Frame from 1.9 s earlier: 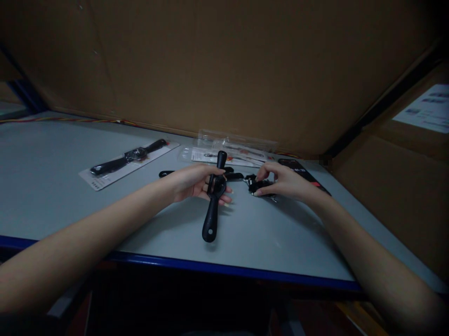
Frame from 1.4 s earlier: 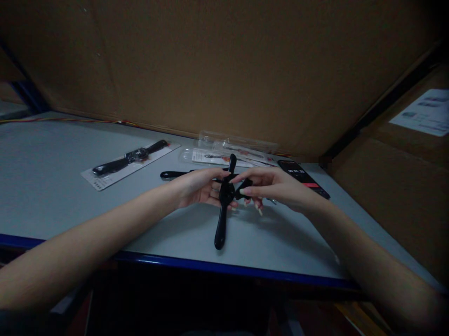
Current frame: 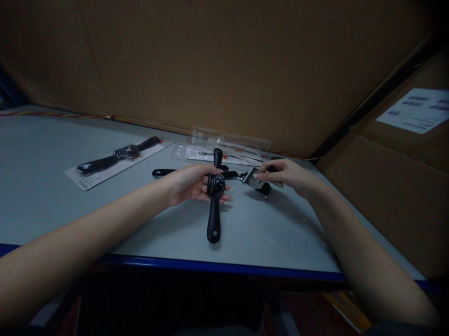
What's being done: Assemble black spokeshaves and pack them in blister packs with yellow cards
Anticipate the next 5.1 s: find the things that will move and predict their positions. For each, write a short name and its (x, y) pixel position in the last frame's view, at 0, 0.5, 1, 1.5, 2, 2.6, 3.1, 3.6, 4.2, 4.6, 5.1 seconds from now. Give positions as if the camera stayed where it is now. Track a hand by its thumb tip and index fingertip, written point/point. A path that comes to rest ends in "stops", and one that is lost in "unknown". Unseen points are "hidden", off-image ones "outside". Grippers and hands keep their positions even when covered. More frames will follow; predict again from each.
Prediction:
black spokeshave body: (216, 187) (224, 196) (223, 194) (220, 194) (222, 193) (225, 196) (221, 193) (220, 191) (222, 193) stops
black spokeshave cap plate: (274, 169) (245, 183) (247, 178) (240, 182) (231, 193) (227, 191) (224, 190) (224, 190) (227, 191) (228, 190) hidden
steel spokeshave blade: (254, 178) (229, 197) (226, 190) (226, 190) (224, 188) hidden hidden hidden hidden hidden hidden
small silver thumb screw: hidden hidden hidden hidden hidden hidden (238, 178) (240, 178) (241, 180) (231, 181) (225, 187)
left hand: (225, 174)/(228, 180) (231, 186)/(236, 182) (234, 201)/(235, 183) (232, 190)/(233, 183) (229, 191)/(231, 182) (236, 200)/(235, 187) (232, 195)/(230, 185) (225, 188)/(227, 183) (230, 201)/(233, 186) (233, 202)/(232, 185) (234, 203)/(234, 186)
right hand: (254, 178)/(260, 180) (225, 188)/(237, 194) (244, 160)/(237, 176) (236, 181)/(240, 172) (226, 183)/(229, 177) (225, 178)/(226, 170) (258, 156)/(258, 162) (244, 184)/(245, 179) (241, 181)/(247, 184) (232, 182)/(235, 184) (224, 188)/(232, 191)

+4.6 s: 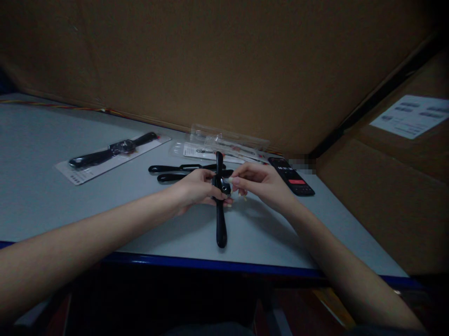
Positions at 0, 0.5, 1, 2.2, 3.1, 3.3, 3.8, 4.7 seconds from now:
right hand: (230, 181)/(233, 183) (222, 186)/(229, 190) (221, 183)/(232, 187) (221, 184)/(220, 188) (225, 184)/(223, 188) (228, 187)/(222, 181) (228, 180)/(239, 194) (232, 193)/(233, 191)

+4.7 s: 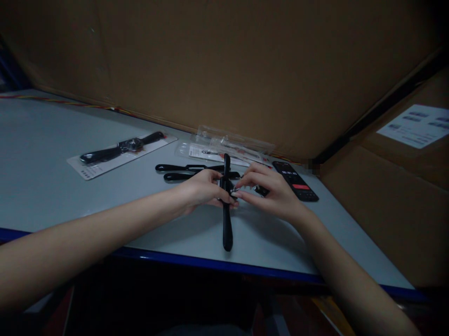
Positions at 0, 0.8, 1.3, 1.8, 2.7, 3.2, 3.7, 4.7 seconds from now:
right hand: (237, 195)/(238, 193) (236, 194)/(239, 193) (233, 193)/(230, 190) (236, 203)/(227, 199) (239, 192)/(224, 174) (236, 188)/(232, 189) (244, 191)/(239, 192) (236, 197)/(236, 189)

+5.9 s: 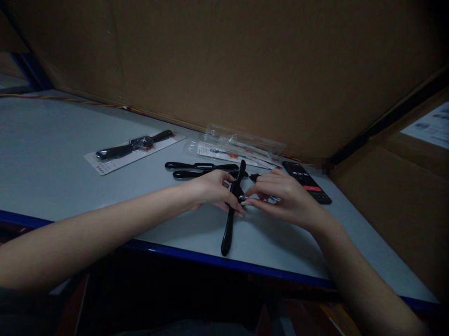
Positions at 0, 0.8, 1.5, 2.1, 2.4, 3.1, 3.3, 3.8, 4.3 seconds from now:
black spokeshave body: (234, 198) (233, 190) (232, 188) (231, 186) (232, 187) (231, 188) (233, 188) (230, 188) (232, 199)
small silver thumb screw: (243, 198) (242, 193) (240, 187) (239, 188) (240, 187) (239, 186) (238, 187) (237, 189) (235, 189)
left hand: (248, 214)/(242, 187) (243, 206)/(240, 182) (242, 202)/(238, 179) (243, 203)/(238, 178) (243, 202)/(237, 180) (244, 204)/(238, 179) (242, 205)/(239, 180) (242, 202)/(241, 182) (242, 214)/(244, 195)
right hand: (248, 202)/(249, 202) (242, 197)/(248, 205) (240, 192)/(243, 204) (239, 194)/(240, 197) (244, 190)/(240, 188) (239, 192)/(239, 185) (239, 186)/(247, 197) (238, 183)/(244, 193) (237, 203)/(239, 202)

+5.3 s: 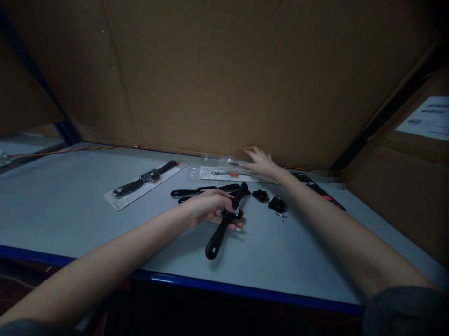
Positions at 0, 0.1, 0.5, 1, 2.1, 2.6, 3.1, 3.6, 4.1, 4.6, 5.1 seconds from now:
black spokeshave body: (231, 213) (231, 212) (227, 209) (234, 207) (242, 179) (212, 213) (213, 212) (212, 220) stops
black spokeshave cap plate: (235, 213) (235, 212) (232, 209) (239, 204) hidden hidden hidden hidden hidden hidden hidden
small silver thumb screw: (237, 212) (237, 212) (234, 208) (241, 202) hidden hidden hidden hidden hidden hidden hidden
clear plastic blister shell: (239, 163) (239, 164) (236, 161) (230, 224) (251, 173) (218, 216) (217, 217) (218, 225) stops
yellow backing card with white reverse: hidden hidden hidden hidden hidden hidden hidden (275, 148) (297, 153) (245, 184) (271, 228)
left hand: (236, 213)/(239, 200) (235, 212)/(237, 197) (233, 204)/(238, 199) (220, 162)/(243, 191) (225, 194)/(238, 181) (217, 222)/(226, 217) (218, 226)/(229, 215) (222, 229)/(224, 203) (222, 192)/(217, 180) (209, 196)/(207, 178) (213, 229)/(214, 195)
right hand: (240, 164)/(241, 152) (243, 165)/(242, 158) (247, 151)/(244, 148) (251, 186)/(242, 181) unknown

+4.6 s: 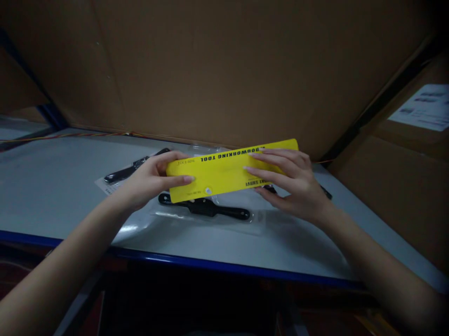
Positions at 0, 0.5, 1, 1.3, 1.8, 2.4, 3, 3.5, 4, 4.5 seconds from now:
black spokeshave body: (203, 206) (203, 207) (203, 208) (205, 208) (205, 206) (205, 206) (206, 204) (200, 201) (195, 202) (191, 211)
clear plastic blister shell: (208, 211) (209, 212) (209, 213) (210, 212) (210, 210) (211, 211) (208, 209) (203, 207) (196, 213) (191, 214)
yellow backing card with white reverse: (235, 171) (258, 212) (344, 231) (347, 233) (327, 218) (328, 218) (270, 207) (267, 208) (254, 207) (250, 210)
left hand: (198, 181)/(197, 164) (201, 212)/(204, 181) (207, 228)/(215, 189) (207, 222)/(215, 188) (207, 222)/(216, 188) (207, 222)/(218, 189) (209, 220)/(218, 186) (206, 214)/(214, 185) (199, 207)/(200, 196) (154, 176)/(158, 175)
right hand: (260, 188)/(246, 170) (275, 203)/(268, 198) (344, 216)/(341, 213) (354, 220)/(352, 214) (343, 213)/(340, 203) (345, 211)/(341, 202) (275, 197)/(278, 188) (271, 199)/(274, 203) (259, 198)/(264, 200) (305, 181)/(294, 179)

